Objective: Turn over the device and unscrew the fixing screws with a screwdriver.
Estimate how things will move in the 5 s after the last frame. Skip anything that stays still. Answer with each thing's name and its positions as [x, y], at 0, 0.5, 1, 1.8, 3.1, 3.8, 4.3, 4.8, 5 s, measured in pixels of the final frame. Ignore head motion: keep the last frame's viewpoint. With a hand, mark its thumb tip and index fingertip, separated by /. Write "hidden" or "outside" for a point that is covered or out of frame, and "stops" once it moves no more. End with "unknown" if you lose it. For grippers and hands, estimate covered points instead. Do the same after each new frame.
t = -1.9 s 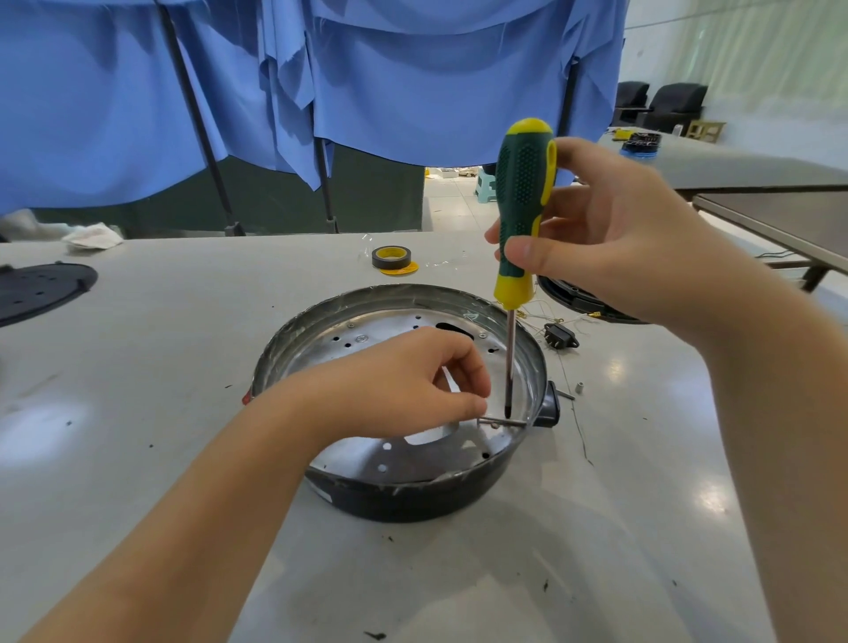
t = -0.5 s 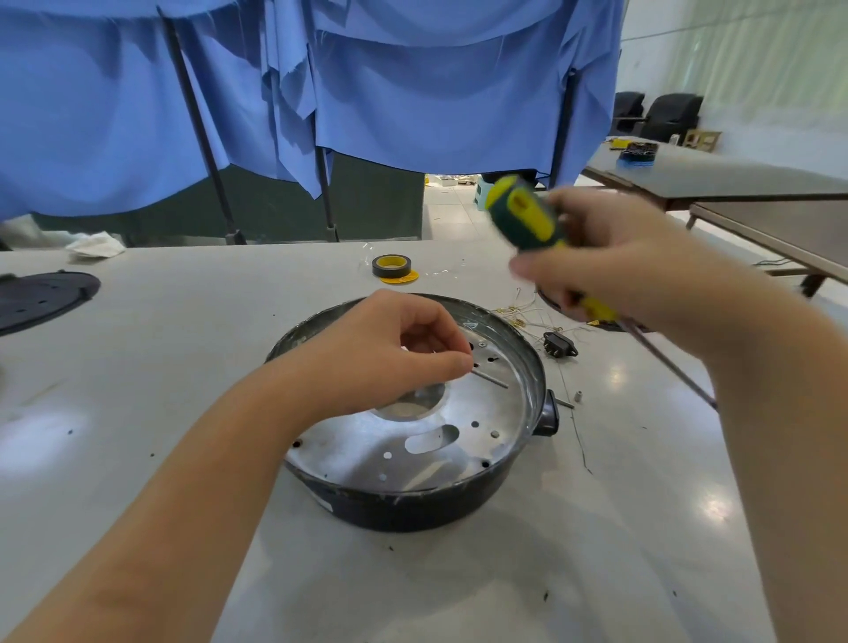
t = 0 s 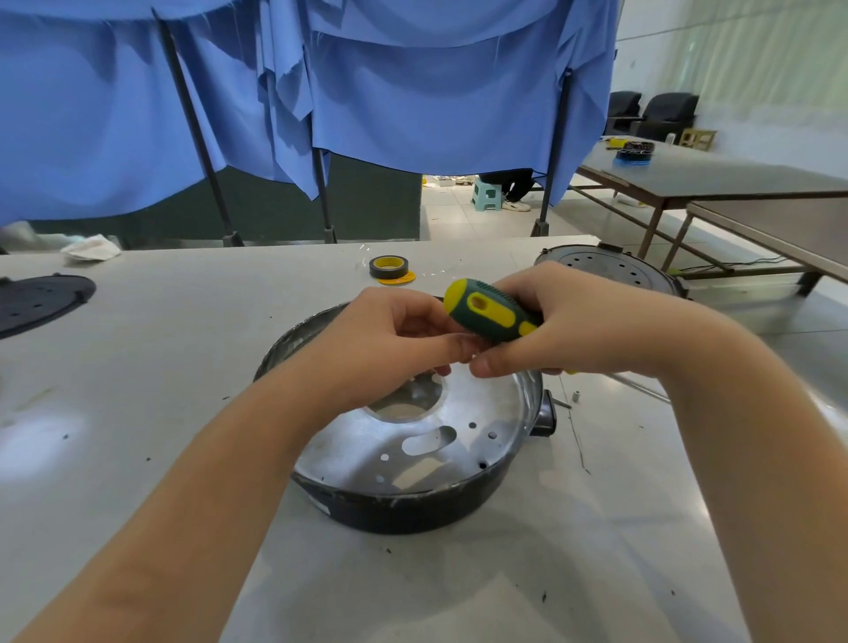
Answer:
green and yellow screwdriver: [543, 342] [588, 316] [566, 358] [557, 312] [558, 304] [559, 300] [408, 497] [439, 537] [439, 542]
round black appliance base with metal plate: [400, 408] [400, 408] [398, 409] [407, 407] [404, 380] [408, 387] stops
left hand: [478, 342]/[478, 330] [550, 397]/[536, 377] [543, 435]/[553, 405] [477, 477]/[522, 456] [478, 411]/[513, 406] [455, 393]/[460, 410] [413, 428]/[431, 428] [442, 415]/[429, 417] [441, 414]/[428, 416]
right hand: [463, 368]/[461, 342] [539, 343]/[543, 325] [539, 384]/[549, 370] [508, 324]/[521, 321] [517, 319]/[524, 306] [503, 317]/[520, 304] [356, 517]/[330, 469] [362, 508]/[354, 494] [362, 516]/[353, 506]

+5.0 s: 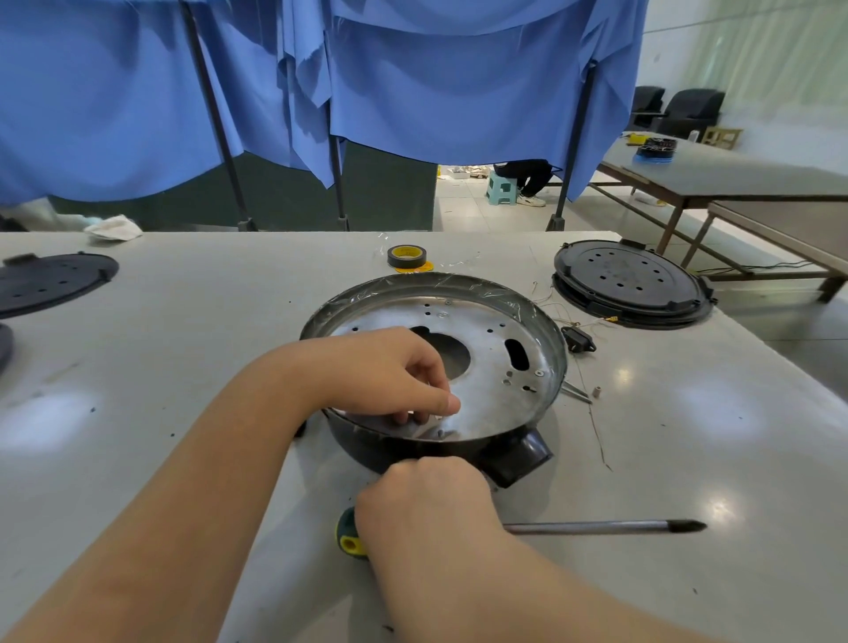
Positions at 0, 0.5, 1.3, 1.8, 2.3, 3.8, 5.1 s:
green and yellow screwdriver: [457, 529] [497, 468] [574, 350] [620, 356] [624, 336] [611, 308] [554, 283]
round black appliance base with metal plate: [433, 375] [433, 375] [429, 375] [432, 375] [432, 374] [410, 383] [403, 385]
small short screw: hidden hidden [511, 380] [553, 378] [589, 377] [589, 377] hidden
left hand: [463, 403]/[450, 405] [464, 399]/[449, 404] [482, 393]/[473, 394] [537, 403]/[520, 411] [543, 431]/[525, 430] [486, 459]/[477, 449] [486, 463]/[474, 433]

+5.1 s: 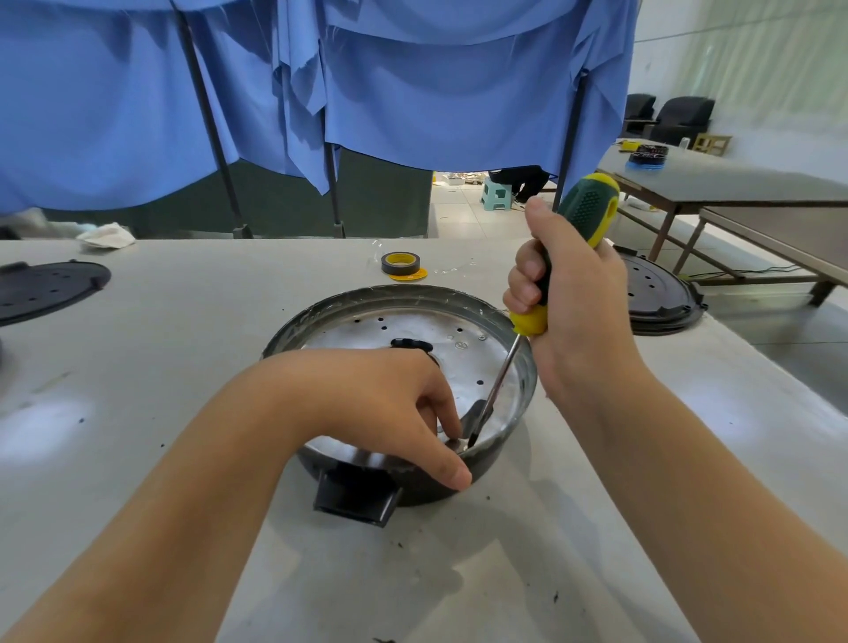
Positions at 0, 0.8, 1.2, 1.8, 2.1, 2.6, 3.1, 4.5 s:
green and yellow screwdriver: [543, 292] [465, 280] [477, 278] [510, 296] [488, 286] [485, 291] [523, 292] [487, 286]
left hand: [477, 472]/[465, 441] [482, 407]/[497, 395] [482, 405]/[499, 397] [496, 411]/[492, 421] [502, 392]/[511, 415] [507, 405]/[501, 418] [492, 413]/[504, 414] [493, 399]/[497, 397]
right hand: [523, 205]/[538, 237] [416, 247]/[438, 256] [420, 241]/[447, 255] [437, 227]/[500, 280] [423, 245]/[440, 250] [422, 242]/[449, 247] [466, 222]/[515, 250] [429, 251]/[439, 247]

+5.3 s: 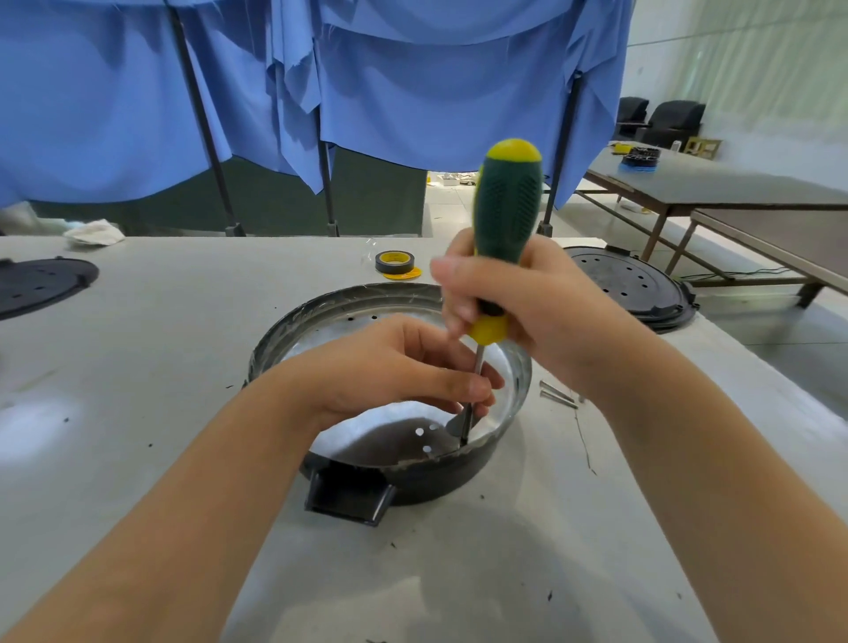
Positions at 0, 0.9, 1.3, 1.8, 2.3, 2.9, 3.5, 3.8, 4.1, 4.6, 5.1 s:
green and yellow screwdriver: [493, 289] [475, 283] stops
left hand: [487, 393]/[498, 396] [467, 326]/[497, 318] [500, 350]/[481, 312] [483, 314]/[492, 294] [513, 321]/[512, 313] [502, 327]/[487, 291] [491, 329]/[494, 305] [486, 335]/[487, 300] [491, 329]/[490, 297] [500, 346]/[493, 306] [498, 339]/[492, 304]
right hand: [422, 275]/[458, 306] [468, 299]/[435, 229] [448, 287]/[444, 245] [480, 274]/[450, 209] [448, 272]/[451, 231] [447, 263]/[445, 221] [445, 267]/[451, 218] [469, 265]/[451, 198] [457, 271]/[446, 208] [443, 274]/[445, 223] [443, 281]/[442, 215]

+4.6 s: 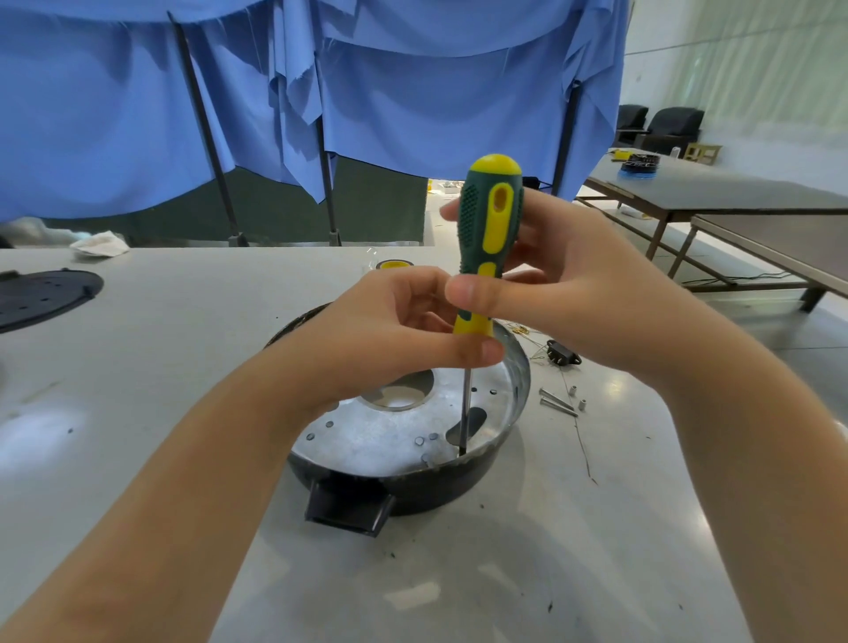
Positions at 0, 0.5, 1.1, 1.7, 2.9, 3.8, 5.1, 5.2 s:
green and yellow screwdriver: [477, 292] [472, 290] [472, 290] [476, 291] [474, 291] [479, 291] [496, 280] [494, 280]
left hand: [497, 356]/[490, 316] [494, 349]/[490, 314] [502, 345]/[491, 307] [490, 335]/[491, 313] [503, 358]/[471, 324] [495, 367]/[480, 330] [467, 440]/[471, 451] [468, 441]/[474, 450]
right hand: [440, 286]/[442, 236] [439, 293]/[439, 228] [447, 286]/[442, 243] [463, 279]/[452, 225] [441, 300]/[450, 267] [457, 310]/[456, 231] [468, 281]/[473, 211] [464, 280]/[465, 216]

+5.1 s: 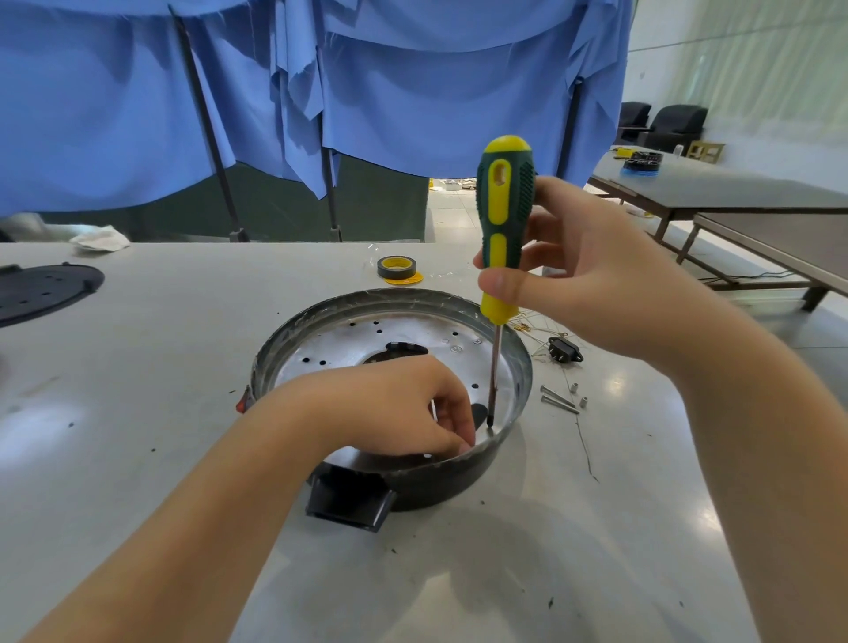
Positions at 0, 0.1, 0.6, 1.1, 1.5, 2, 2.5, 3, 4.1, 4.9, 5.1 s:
green and yellow screwdriver: [500, 276] [497, 276] [493, 276] [492, 277] [492, 277] [492, 276] [489, 277] [501, 261] [477, 285] [472, 291] [467, 290]
right hand: [470, 276]/[476, 206] [467, 276]/[469, 211] [460, 276]/[461, 216] [458, 277]/[460, 218] [458, 277]/[459, 219] [459, 278]/[458, 220] [457, 280]/[457, 219] [466, 252]/[481, 194] [444, 282]/[452, 216] [430, 303]/[441, 240] [447, 305]/[443, 228]

